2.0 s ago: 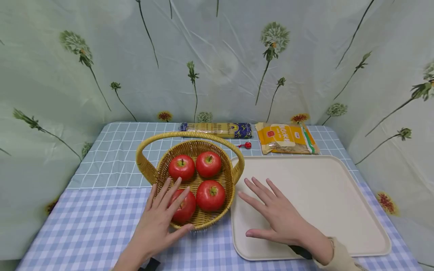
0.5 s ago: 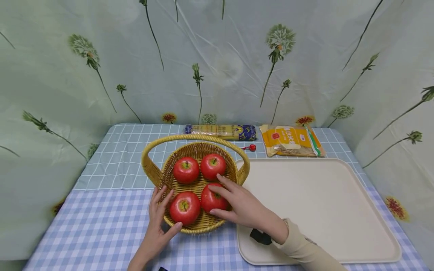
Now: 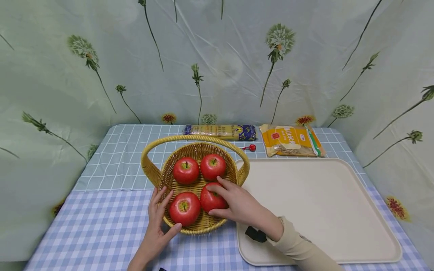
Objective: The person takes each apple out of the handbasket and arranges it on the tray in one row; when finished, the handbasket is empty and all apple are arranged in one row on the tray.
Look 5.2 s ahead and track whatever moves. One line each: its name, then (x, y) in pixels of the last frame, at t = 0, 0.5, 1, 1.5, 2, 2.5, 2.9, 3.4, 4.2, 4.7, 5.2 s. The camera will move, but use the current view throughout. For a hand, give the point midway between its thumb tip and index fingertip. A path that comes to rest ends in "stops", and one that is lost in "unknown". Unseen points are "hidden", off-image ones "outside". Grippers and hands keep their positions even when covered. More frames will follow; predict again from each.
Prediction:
red apple: (214, 197) (214, 197) (213, 198) (213, 199) (213, 199) (215, 200) (221, 200) (237, 198) (265, 193) (264, 193) (262, 195)
right hand: (206, 202) (203, 203) (204, 203) (203, 204) (202, 204) (205, 205) (211, 206) (231, 203) (260, 195) (256, 195) (254, 196)

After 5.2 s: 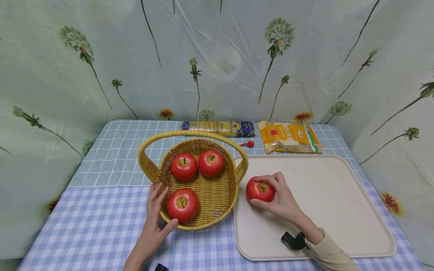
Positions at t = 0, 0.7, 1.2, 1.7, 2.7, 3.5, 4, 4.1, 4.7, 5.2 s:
right hand: (252, 192) (250, 195) (250, 195) (252, 197) (205, 201) (184, 206) (183, 208) (181, 209) (175, 211) (178, 212)

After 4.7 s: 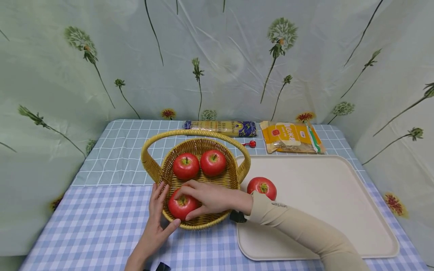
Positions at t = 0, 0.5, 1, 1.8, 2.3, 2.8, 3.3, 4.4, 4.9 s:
red apple: (184, 204) (186, 204) (187, 204) (193, 197) (196, 194) (198, 187) (202, 184) (236, 202) (265, 195)
right hand: (178, 210) (181, 211) (181, 209) (185, 203) (187, 198) (192, 189) (197, 182) (233, 197) (264, 190)

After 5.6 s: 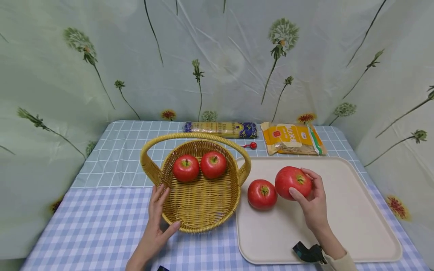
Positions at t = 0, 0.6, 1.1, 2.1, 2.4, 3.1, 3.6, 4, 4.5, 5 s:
red apple: (293, 184) (296, 187) (294, 190) (293, 194) stops
right hand: (295, 180) (298, 184) (296, 185) (292, 190) (291, 191) (290, 190) (292, 186) (281, 186) (242, 199) (207, 194)

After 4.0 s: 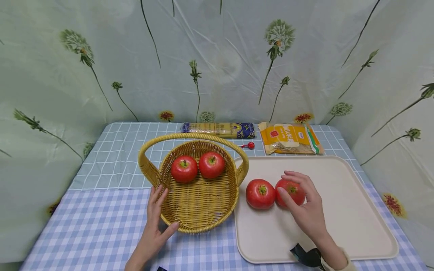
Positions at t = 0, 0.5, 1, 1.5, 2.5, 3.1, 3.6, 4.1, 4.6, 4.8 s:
right hand: (279, 185) (240, 198) (205, 194) (194, 171) (201, 164) (201, 166) (200, 166) (198, 163) (196, 161) (195, 161)

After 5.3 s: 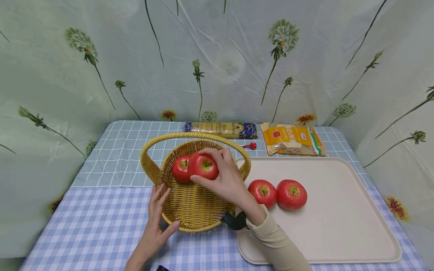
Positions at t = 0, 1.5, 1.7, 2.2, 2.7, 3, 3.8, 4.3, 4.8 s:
red apple: (203, 168) (219, 197) (227, 200) (257, 197) (277, 193) (290, 188) (319, 180) (323, 183) (322, 188)
right hand: (194, 165) (211, 200) (221, 202) (253, 196) (276, 190) (291, 185) (323, 175) (326, 176) (325, 181)

